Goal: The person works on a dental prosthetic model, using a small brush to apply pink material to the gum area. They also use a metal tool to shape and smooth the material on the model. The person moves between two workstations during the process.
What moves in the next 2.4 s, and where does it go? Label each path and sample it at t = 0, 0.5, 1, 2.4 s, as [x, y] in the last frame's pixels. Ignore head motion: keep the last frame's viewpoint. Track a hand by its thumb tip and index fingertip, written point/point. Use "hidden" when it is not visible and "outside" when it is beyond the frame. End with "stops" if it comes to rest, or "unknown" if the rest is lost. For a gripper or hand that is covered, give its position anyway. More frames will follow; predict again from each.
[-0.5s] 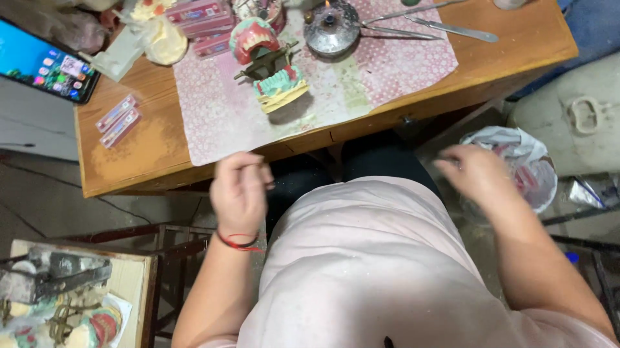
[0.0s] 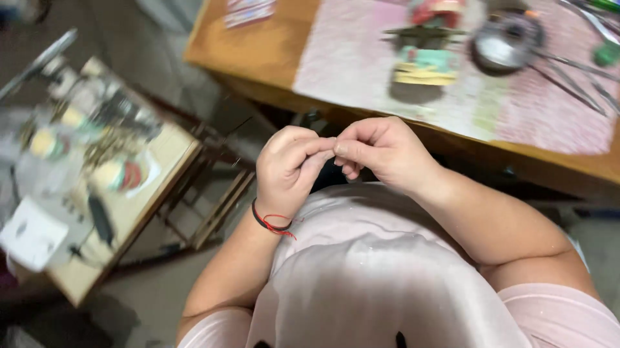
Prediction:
dark grey rotary dental handpiece: [100, 217] [100, 217] [91, 227] [170, 182]
left hand: [328, 147]/[331, 141] [137, 186]/[131, 182] [114, 232]/[116, 232] [109, 237]/[109, 227]
right hand: [333, 147]/[332, 156] [160, 182]/[154, 187] [179, 231]/[163, 224] [152, 194]/[152, 185]

